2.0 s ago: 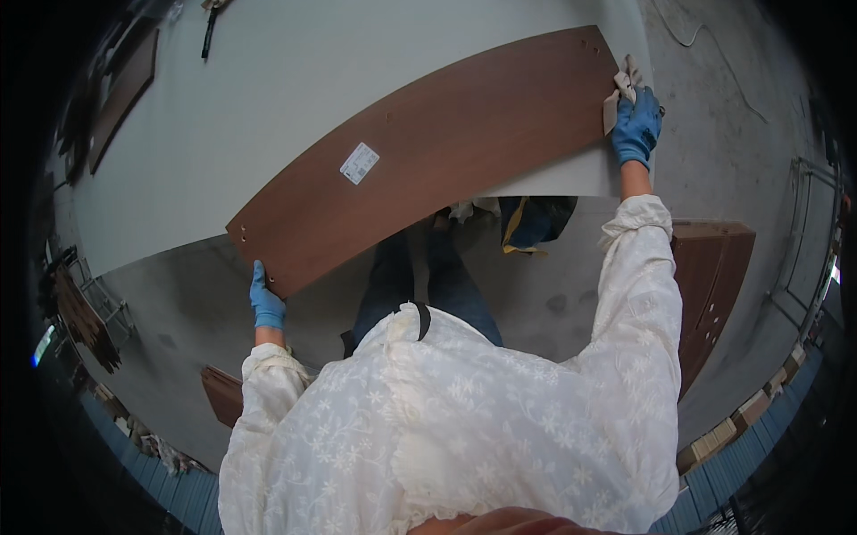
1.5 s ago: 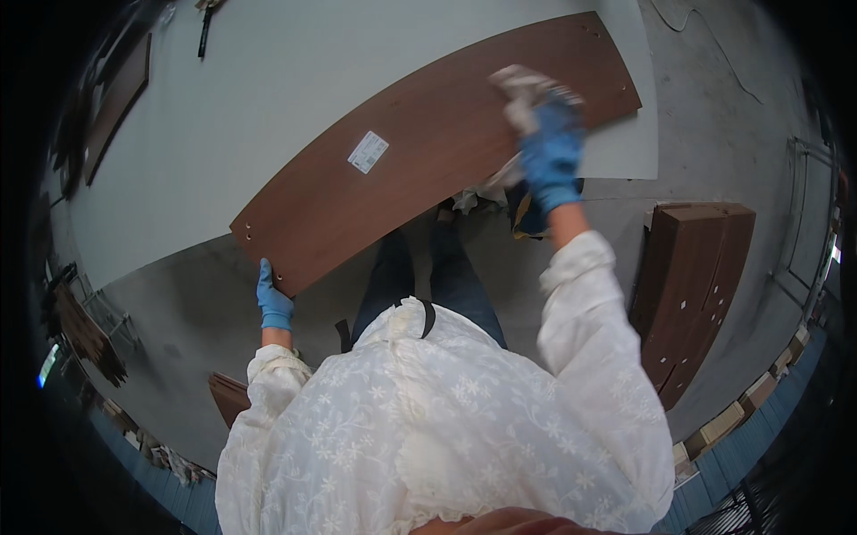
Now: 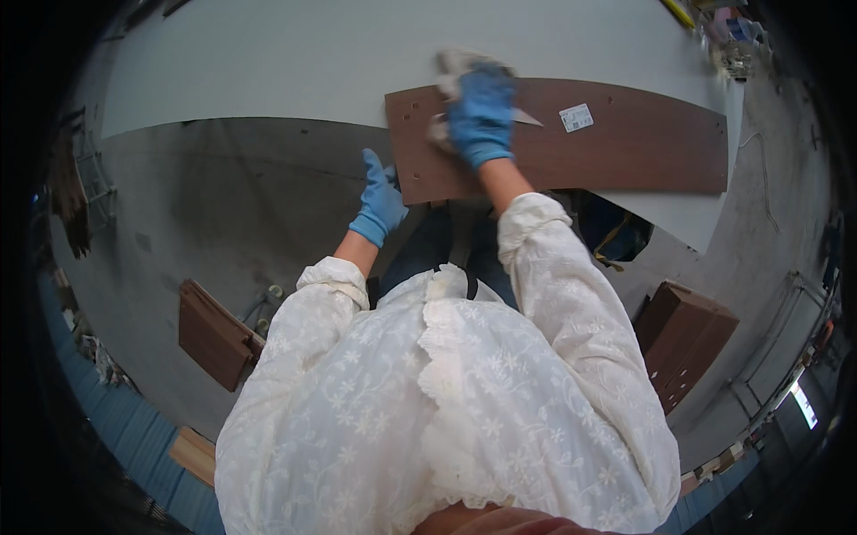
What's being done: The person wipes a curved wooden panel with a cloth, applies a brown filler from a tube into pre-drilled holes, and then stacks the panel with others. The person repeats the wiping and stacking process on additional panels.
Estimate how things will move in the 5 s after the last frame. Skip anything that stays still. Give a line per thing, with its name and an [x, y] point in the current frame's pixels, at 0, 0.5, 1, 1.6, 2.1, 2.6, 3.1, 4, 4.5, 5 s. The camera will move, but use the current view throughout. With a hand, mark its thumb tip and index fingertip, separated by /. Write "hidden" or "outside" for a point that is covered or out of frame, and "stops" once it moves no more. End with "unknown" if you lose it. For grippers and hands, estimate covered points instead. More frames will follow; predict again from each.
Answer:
long brown wooden panel: [569, 139] [563, 131] [566, 131] [576, 135] [582, 139] [571, 113] [585, 146] [516, 104] [498, 105] [496, 97]
beige wiping cloth: [466, 88] [443, 174] [528, 142] [656, 166] [645, 167] [612, 136] [628, 173] [419, 71] [636, 2] [681, 1]
left hand: [361, 153]/[411, 157] [343, 151]/[411, 150] [364, 139]/[409, 147] [394, 155]/[396, 150] [389, 198]/[390, 176] [360, 161]/[395, 182] [385, 207]/[393, 233] [286, 149]/[301, 146] [275, 150]/[288, 148] [254, 143]/[268, 142]
right hand: [440, 115]/[457, 73] [451, 201]/[436, 178] [541, 177]/[543, 149] [650, 180]/[662, 173] [648, 173]/[641, 162] [602, 138]/[603, 130] [607, 170]/[626, 163] [444, 98]/[438, 74] [609, 3]/outside [674, 2]/outside

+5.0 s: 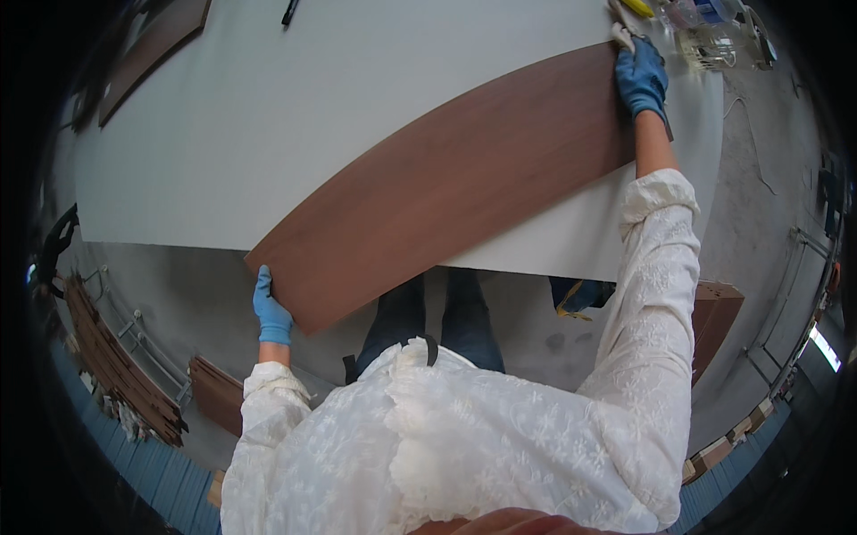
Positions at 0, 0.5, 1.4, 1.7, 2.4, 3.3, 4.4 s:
long brown wooden panel: [455, 177] [434, 190] [422, 169] [422, 151] [415, 135] [430, 129] [423, 104]
beige wiping cloth: [627, 40] [314, 205] [283, 232] [285, 220] [474, 95] [622, 61] [665, 128]
left hand: [262, 269]/[271, 259] [257, 272]/[285, 256] [242, 253]/[279, 222] [250, 239]/[290, 211] [238, 209]/[292, 189] [254, 203]/[273, 195] [198, 180]/[224, 172]
right hand: [619, 45]/[625, 31] [323, 230]/[310, 198] [292, 268]/[272, 249] [290, 244]/[273, 228] [440, 141]/[441, 110] [595, 65]/[611, 52] [597, 138]/[612, 135]

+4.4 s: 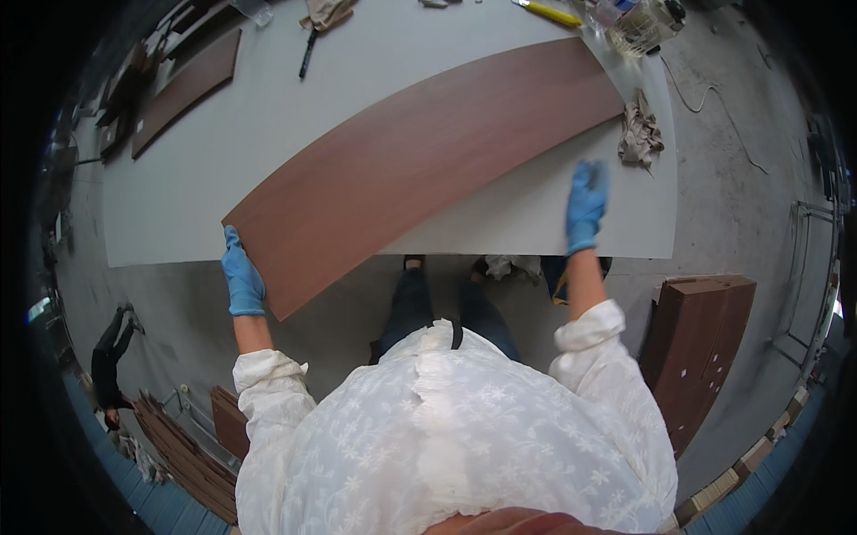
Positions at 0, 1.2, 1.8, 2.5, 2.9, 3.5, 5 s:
long brown wooden panel: [422, 154] [664, 447] [636, 484] [629, 510] [637, 506] [634, 513] [625, 493]
left hand: [229, 229]/[251, 224] [613, 342]/[619, 341] [677, 404]/[667, 402] [662, 483]/[652, 479] [665, 489]/[661, 488] [652, 507]/[651, 506] [628, 485]/[628, 483]
right hand: [575, 158]/[590, 152] [652, 447]/[672, 437] [646, 486]/[647, 489] [627, 516]/[634, 516] [612, 516]/[610, 523] outside [609, 516]/[602, 516]

